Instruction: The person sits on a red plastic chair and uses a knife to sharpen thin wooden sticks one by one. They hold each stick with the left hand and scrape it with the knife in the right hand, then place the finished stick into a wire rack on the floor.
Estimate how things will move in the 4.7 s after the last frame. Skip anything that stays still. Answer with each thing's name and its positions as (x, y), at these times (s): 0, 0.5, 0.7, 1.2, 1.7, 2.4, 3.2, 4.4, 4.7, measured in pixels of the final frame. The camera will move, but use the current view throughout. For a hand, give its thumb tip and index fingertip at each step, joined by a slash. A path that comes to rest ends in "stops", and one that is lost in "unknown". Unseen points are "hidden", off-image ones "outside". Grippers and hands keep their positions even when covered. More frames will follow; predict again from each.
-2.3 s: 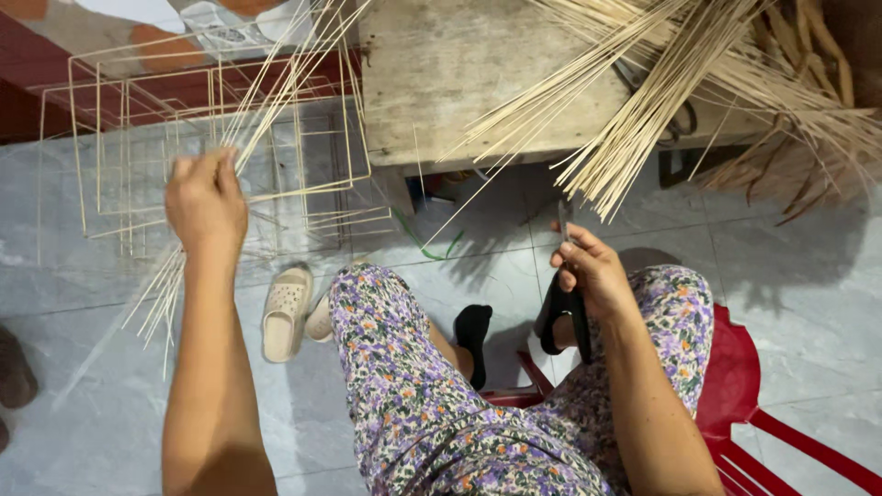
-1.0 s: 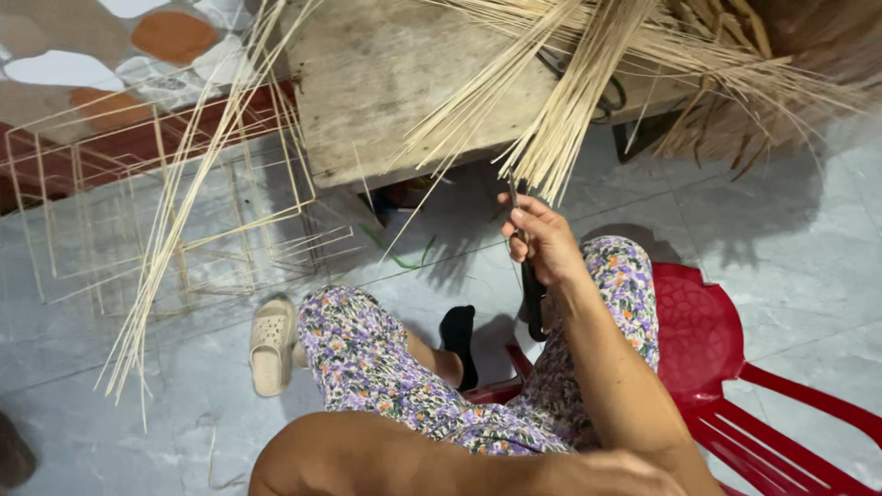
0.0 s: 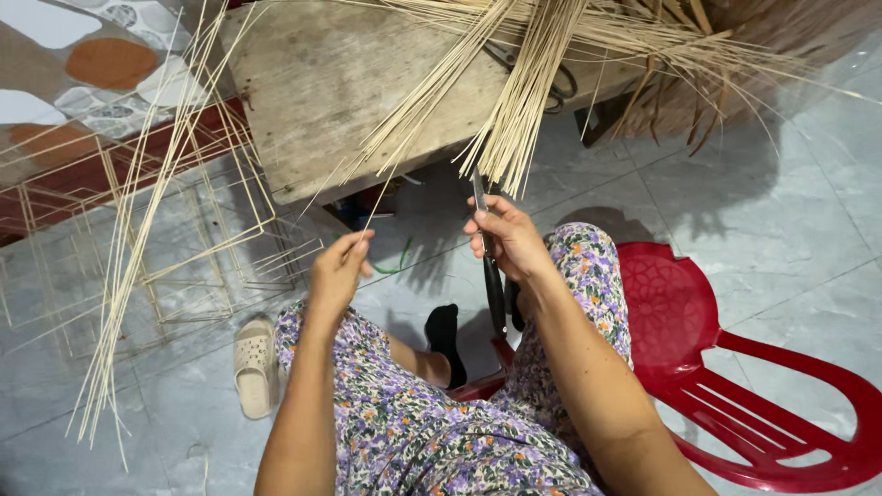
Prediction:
black-handled knife: (488, 252) (479, 270) (479, 267) (457, 329) (508, 302) (505, 285) (489, 301) (531, 275) (493, 313)
thin wooden stick: (419, 121) (444, 187) (452, 226) (439, 277) (453, 283) (374, 324) (403, 287) (355, 338) (372, 311)
left hand: (364, 246)/(371, 234) (343, 382)/(354, 364) (327, 412)/(339, 395) (409, 311)/(415, 278) (416, 323)/(427, 310) (370, 337)/(378, 321) (390, 308)/(391, 302) (377, 330)/(379, 325) (391, 307)/(394, 298)
right hand: (480, 214)/(473, 204) (461, 244)/(443, 216) (465, 238)/(445, 210) (439, 312)/(420, 285) (493, 278)/(482, 253) (488, 255)/(474, 234) (472, 280)/(459, 242) (521, 225)/(512, 204) (473, 292)/(455, 248)

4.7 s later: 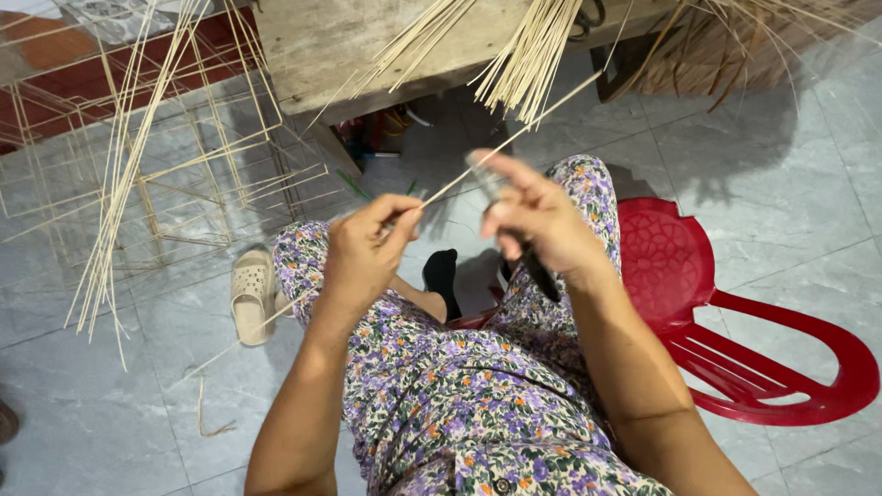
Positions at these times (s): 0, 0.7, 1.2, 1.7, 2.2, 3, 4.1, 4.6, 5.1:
black-handled knife: (517, 231) (515, 206) (507, 210) (514, 202) (499, 217) (513, 217) (564, 194) (477, 223) (514, 205)
thin wooden stick: (393, 226) (402, 226) (447, 191) (450, 183) (495, 159) (480, 165) (524, 130) (514, 137) (518, 136)
left hand: (417, 213)/(420, 206) (420, 214)/(423, 210) (428, 204)/(429, 199) (413, 206)/(415, 204) (427, 202)/(431, 194) (420, 200)/(421, 196) (358, 193)/(361, 193) (391, 208)/(392, 213) (362, 228)/(367, 221)
right hand: (500, 208)/(484, 164) (500, 178)/(486, 160) (488, 181)/(473, 159) (501, 172)/(487, 153) (484, 190)/(470, 167) (498, 177)/(487, 145) (567, 139)/(565, 104) (461, 200)/(448, 176) (501, 168)/(494, 146)

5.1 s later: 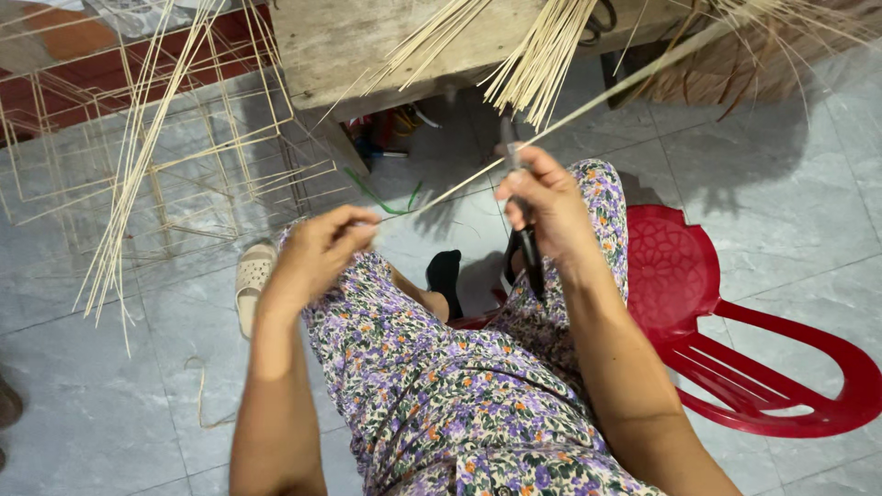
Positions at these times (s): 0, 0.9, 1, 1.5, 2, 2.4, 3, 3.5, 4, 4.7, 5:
black-handled knife: (524, 211) (509, 218) (501, 223) (514, 216) (562, 206) (589, 192) (539, 231) (581, 197) (517, 234) (504, 228) (545, 204)
thin wooden stick: (531, 142) (505, 153) (486, 166) (441, 210) (389, 232) (379, 238) (387, 211) (359, 234) (410, 217) (460, 203) (420, 223)
left hand: (371, 228)/(376, 221) (417, 219)/(428, 208) (441, 205)/(451, 197) (439, 215)/(448, 207) (385, 236)/(394, 230) (367, 243)/(378, 236) (380, 217)/(390, 214) (357, 239)/(368, 231) (416, 211)/(422, 212) (431, 221)/(442, 231) (405, 231)/(416, 237)
right hand: (513, 173)/(506, 151) (493, 189)/(486, 166) (484, 196)/(475, 172) (501, 185)/(492, 165) (556, 159)/(548, 138) (588, 148)/(582, 127) (522, 195)/(520, 151) (582, 153)/(576, 122) (501, 204)/(489, 160) (485, 204)/(471, 184) (538, 164)/(527, 145)

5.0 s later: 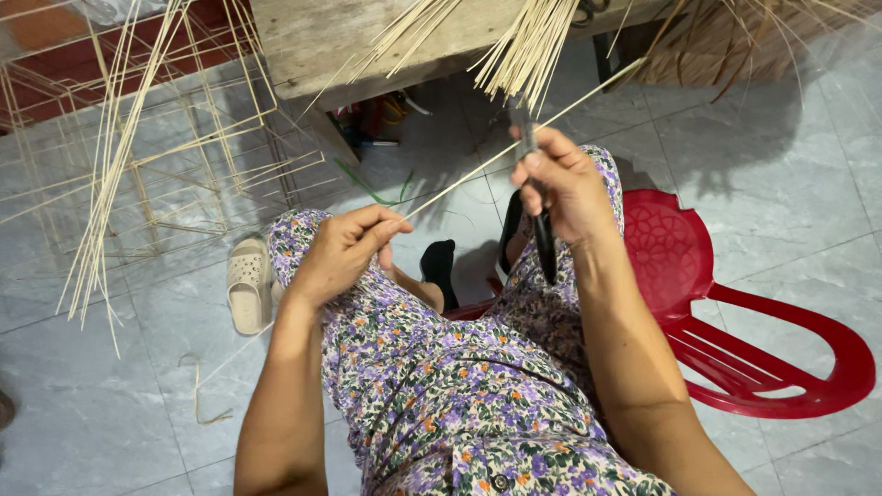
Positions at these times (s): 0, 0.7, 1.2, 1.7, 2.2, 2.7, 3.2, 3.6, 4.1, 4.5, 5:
black-handled knife: (537, 196) (491, 228) (503, 211) (487, 221) (510, 206) (517, 193) (504, 205) (522, 190) (491, 212) (510, 212) (500, 218)
thin wooden stick: (411, 216) (438, 182) (426, 203) (436, 195) (474, 169) (464, 168) (474, 164) (468, 162) (457, 172) (304, 145) (141, 110)
left hand: (396, 224)/(407, 230) (421, 197)/(424, 195) (425, 206)/(426, 202) (430, 203)/(431, 202) (425, 203)/(431, 193) (417, 201)/(420, 198) (411, 203)/(411, 200) (401, 206)/(403, 201) (411, 208)/(416, 209) (294, 165)/(294, 153) (128, 133)/(122, 125)
right hand: (531, 154)/(519, 135) (473, 208)/(458, 167) (488, 185)/(477, 161) (469, 199)/(458, 172) (492, 181)/(481, 156) (500, 162)/(490, 141) (483, 177)/(473, 150) (512, 155)/(505, 129) (473, 184)/(461, 161) (496, 178)/(483, 157) (483, 185)/(472, 171)

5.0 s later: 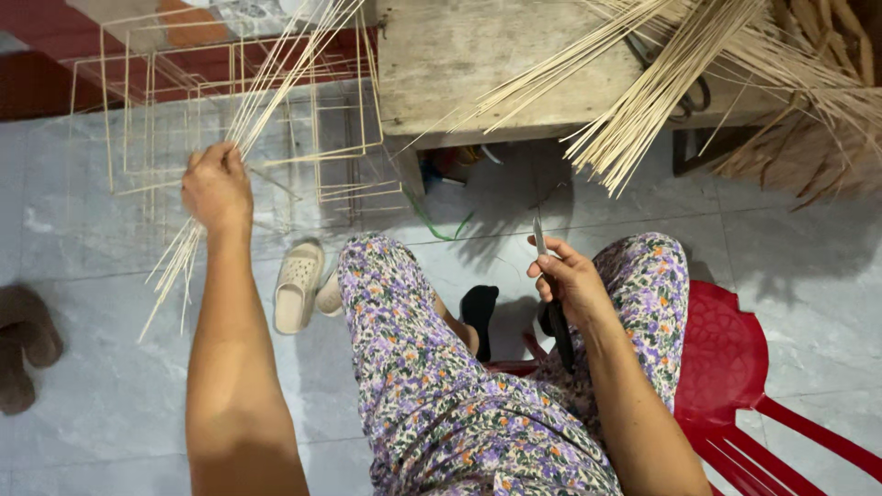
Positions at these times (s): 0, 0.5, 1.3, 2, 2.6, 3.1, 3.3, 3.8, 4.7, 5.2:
black-handled knife: (553, 292) (543, 283) (539, 289) (526, 272) (551, 265) (487, 312) (501, 307) (484, 325) (588, 276) (524, 306)
thin wooden stick: hidden hidden (570, 51) (511, 151) (520, 221) (486, 250) (478, 250) (461, 278) (390, 306) (487, 273)
left hand: (235, 153)/(232, 146) (419, 104)/(422, 97) (476, 82)/(469, 77) (386, 284)/(388, 284) (292, 352)/(288, 344) (442, 294)/(446, 277) (419, 310)/(427, 299) (411, 319)/(416, 309) (354, 340)/(355, 326) (432, 312)/(431, 306)
right hand: (542, 257)/(533, 241) (534, 248)/(523, 238) (528, 253)/(519, 243) (517, 240)/(503, 204) (542, 224)/(524, 207) (462, 287)/(444, 264) (481, 286)/(468, 251) (458, 307)/(442, 276) (583, 233)/(577, 198) (507, 284)/(493, 259)

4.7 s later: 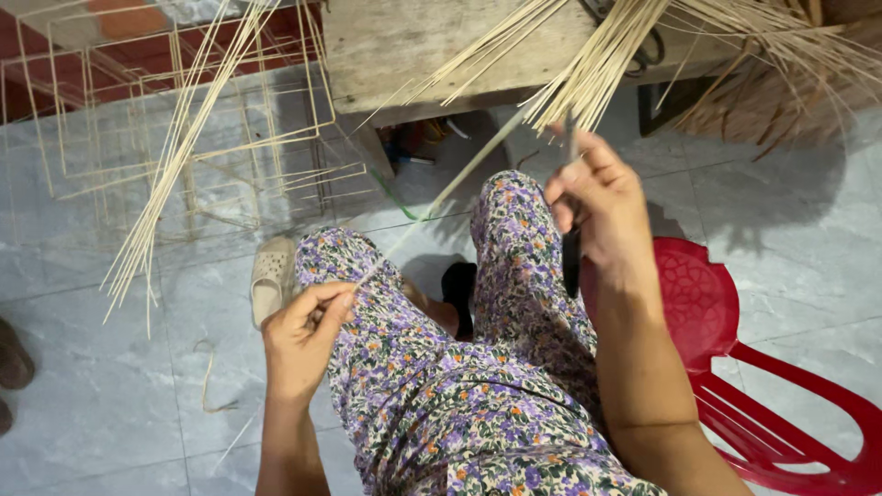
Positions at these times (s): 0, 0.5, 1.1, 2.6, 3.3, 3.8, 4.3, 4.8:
black-handled knife: (572, 207) (513, 243) (518, 240) (507, 234) (471, 266) (481, 271) stops
thin wooden stick: (382, 260) (474, 214) (449, 230) (437, 232) (471, 210) (499, 175) (498, 165) (499, 174)
left hand: (350, 297)/(350, 283) (424, 257)/(422, 253) (402, 266)/(400, 261) (408, 257)/(406, 251) (411, 263)/(411, 252) (407, 256)/(408, 245) (404, 267)/(407, 253) (405, 272)/(410, 260)
right hand: (563, 164)/(555, 131) (494, 223)/(479, 201) (503, 218)/(490, 183) (492, 213)/(479, 188) (461, 245)/(446, 216) (455, 247)/(437, 224) (454, 252)/(436, 229) (460, 254)/(440, 233)

